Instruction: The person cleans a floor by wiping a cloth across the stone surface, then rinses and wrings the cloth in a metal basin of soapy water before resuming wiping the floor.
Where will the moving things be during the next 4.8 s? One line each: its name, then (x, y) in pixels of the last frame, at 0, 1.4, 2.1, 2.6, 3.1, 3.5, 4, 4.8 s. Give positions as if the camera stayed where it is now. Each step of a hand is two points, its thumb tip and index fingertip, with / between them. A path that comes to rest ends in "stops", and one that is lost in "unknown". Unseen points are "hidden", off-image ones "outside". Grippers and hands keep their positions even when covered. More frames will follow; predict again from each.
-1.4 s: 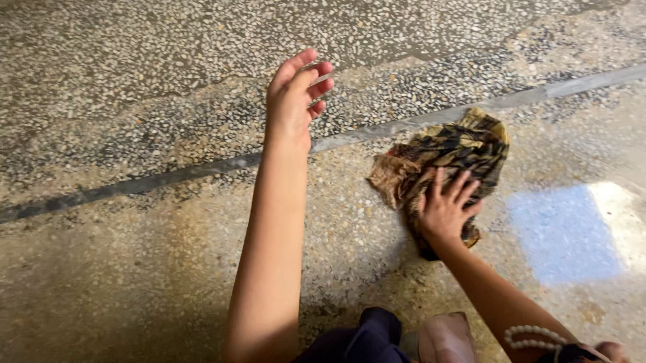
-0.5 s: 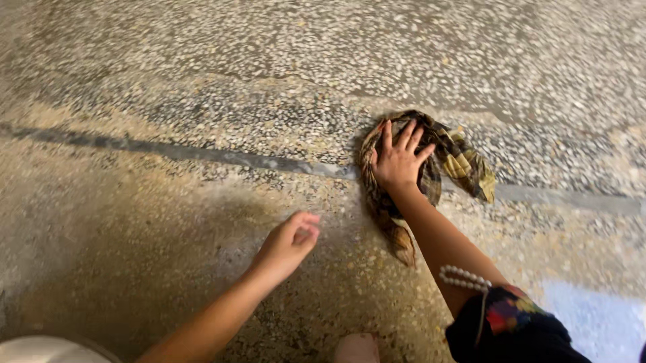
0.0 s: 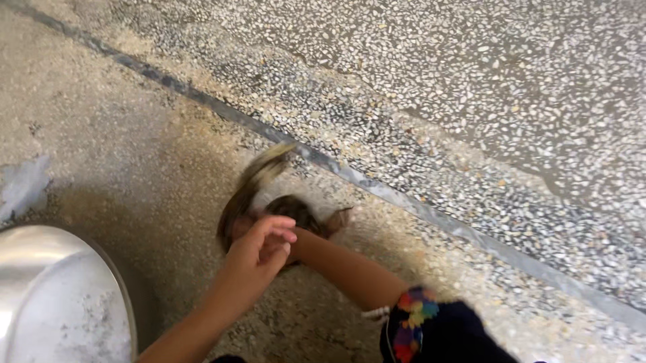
patterned brown and black cloth: (268, 204) (352, 199) outside (550, 123) (222, 76) (439, 41) (487, 55) (184, 56)
left hand: (287, 245)/(292, 222) (576, 188)/(579, 152) (402, 162)/(411, 153) (400, 86)/(405, 80) (385, 50)/(390, 39) (332, 37)/(336, 23) (259, 36)/(257, 32) (201, 60)/(198, 52)
right hand: (256, 246)/(239, 219) (371, 243)/(354, 199) outside (492, 106)/(535, 104) (256, 111)/(246, 85) (454, 60)/(469, 41) (460, 59)/(502, 35) (229, 50)/(215, 38)

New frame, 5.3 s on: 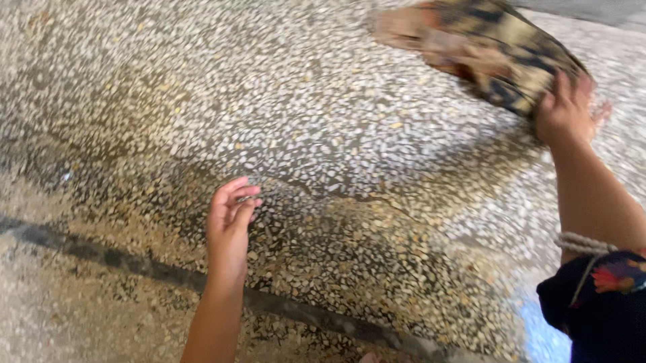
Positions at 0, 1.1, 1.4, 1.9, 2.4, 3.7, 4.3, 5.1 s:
patterned brown and black cloth: (490, 50) (381, 25) (346, 11) (493, 39) hidden outside (575, 183) (634, 234)
left hand: (249, 200)/(244, 181) (409, 159)/(374, 97) (403, 169)/(381, 105) (388, 172)/(370, 106) (438, 141)/(424, 88) (643, 150)/(641, 97) outside outside
right hand: (546, 98)/(561, 74) (366, 66)/(341, 41) (336, 42)/(316, 16) (508, 61)/(505, 33) unknown

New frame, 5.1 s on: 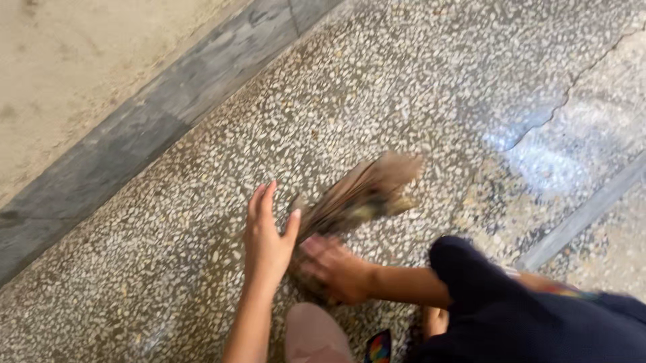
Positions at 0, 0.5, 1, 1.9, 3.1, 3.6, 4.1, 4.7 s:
patterned brown and black cloth: (348, 214) (562, 84) (551, 132) (557, 32) outside (351, 53) (611, 64) (594, 125)
left hand: (297, 208)/(272, 180) (345, 147)/(333, 115) (327, 136)/(322, 94) (277, 88)/(275, 38) (288, 135)/(288, 109) (376, 79)/(382, 62) (486, 64)/(495, 51) (475, 46)/(488, 32)
right hand: (330, 291)/(309, 257) (550, 108)/(567, 78) (476, 166)/(497, 130) (496, 34)/(529, 14) outside (357, 119)/(343, 91) outside (477, 152)/(504, 124)

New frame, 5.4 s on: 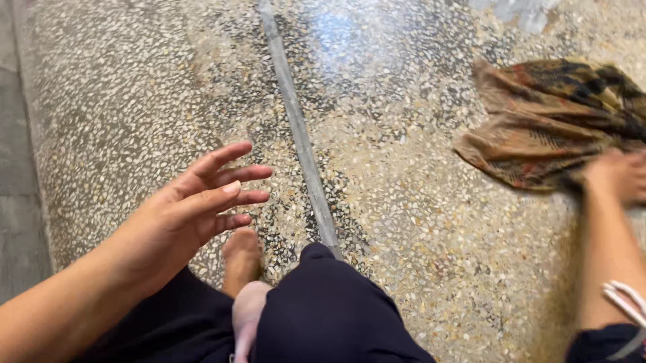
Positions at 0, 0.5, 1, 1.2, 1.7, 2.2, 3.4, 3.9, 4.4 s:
patterned brown and black cloth: (314, 124) (352, 125) (563, 281) (613, 342) (577, 225) outside outside outside outside
left hand: (234, 187)/(253, 148) (396, 179)/(414, 153) (463, 184)/(490, 166) (485, 207)/(518, 197) (587, 361)/(628, 354) outside outside outside outside

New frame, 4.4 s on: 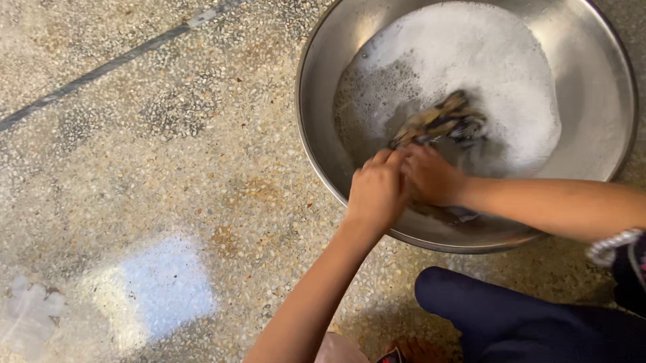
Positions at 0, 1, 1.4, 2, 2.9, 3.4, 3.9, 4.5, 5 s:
patterned brown and black cloth: (439, 129) (480, 96) (511, 66) (451, 84) (449, 126) (444, 165) (458, 80) (450, 137) (448, 147)
left hand: (400, 176)/(404, 155) (400, 172)/(396, 150) (469, 140)/(452, 106) (365, 93)/(361, 99) (389, 174)/(394, 163) (400, 197)/(417, 162) (382, 19)/(377, 21) (399, 204)/(394, 193) (438, 139)/(440, 133)
right hand: (406, 180)/(401, 161) (505, 88)/(501, 74) (587, 33)/(592, 25) (567, 30)/(564, 50) (458, 164)/(434, 150) (485, 164)/(471, 141) (551, 64)/(554, 26) (472, 185)/(460, 171) (465, 141)/(454, 102)

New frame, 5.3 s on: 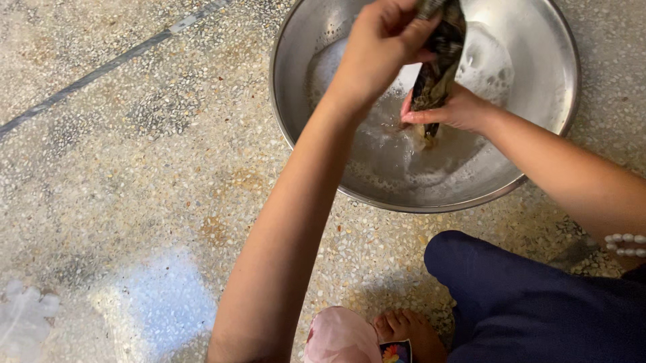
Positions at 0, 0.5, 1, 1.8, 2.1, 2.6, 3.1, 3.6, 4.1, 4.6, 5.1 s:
patterned brown and black cloth: (437, 66) (438, 92) (395, 104) (396, 141) (401, 114) (396, 110) (414, 119) (415, 93) (373, 97) (151, 208) outside
left hand: (432, 21)/(442, 14) (375, 88)/(359, 72) (350, 84)/(408, 83) (427, 140)/(418, 148) (389, 112)/(384, 113) (384, 104)/(380, 98) (415, 135)/(410, 130) (403, 94)/(402, 90) (361, 118)/(360, 79) (129, 242)/(123, 238) outside
right hand: (408, 122)/(406, 113) (463, 73)/(426, 57) (413, 77)/(396, 54) (404, 94)/(416, 96) (397, 126)/(407, 127) (391, 131)/(400, 114) (411, 93)/(418, 95) (408, 113)/(414, 117) (378, 87)/(368, 87) (164, 209)/(130, 187) outside/(24, 359)

